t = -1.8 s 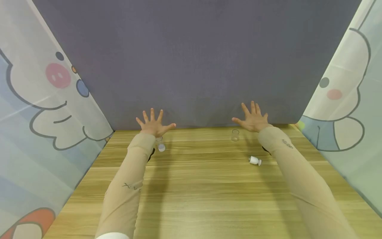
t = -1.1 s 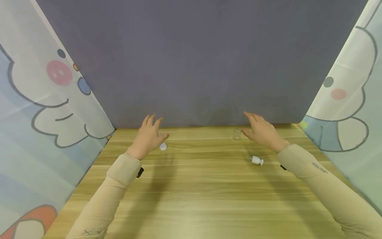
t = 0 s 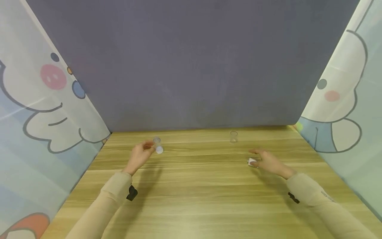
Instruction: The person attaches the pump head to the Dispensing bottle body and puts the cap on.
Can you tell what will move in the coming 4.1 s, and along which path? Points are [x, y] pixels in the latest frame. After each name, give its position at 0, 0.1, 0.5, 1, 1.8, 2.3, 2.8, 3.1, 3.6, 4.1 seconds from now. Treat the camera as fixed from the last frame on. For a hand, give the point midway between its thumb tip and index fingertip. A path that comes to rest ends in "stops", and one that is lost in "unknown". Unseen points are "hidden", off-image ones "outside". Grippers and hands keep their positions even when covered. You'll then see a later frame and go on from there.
clear bottle body with white base: [158, 145] [158, 145] [158, 145] [159, 145] [158, 145] [159, 145] [161, 143] [162, 144] [169, 145] [174, 147]
white pump head: [252, 162] [252, 162] [253, 161] [253, 162] [254, 161] [254, 161] [250, 156] [248, 156] [245, 153] [243, 153]
left hand: [152, 147] [150, 146] [151, 146] [155, 147] [156, 149] [156, 148] [158, 146] [160, 146] [168, 148] [172, 149]
right hand: [252, 159] [252, 160] [253, 164] [253, 165] [254, 164] [253, 164] [249, 160] [247, 159] [246, 156] [243, 156]

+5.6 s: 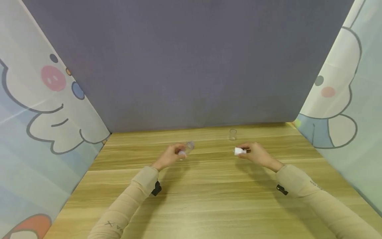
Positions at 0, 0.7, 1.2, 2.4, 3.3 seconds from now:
clear bottle body with white base: [186, 150] [193, 150] [196, 150] [202, 152] [207, 151]
white pump head: [240, 151] [237, 150] [235, 150] [223, 150] [221, 149]
left hand: [186, 153] [193, 153] [195, 153] [202, 154] [207, 154]
right hand: [239, 154] [237, 152] [233, 152] [222, 153] [221, 152]

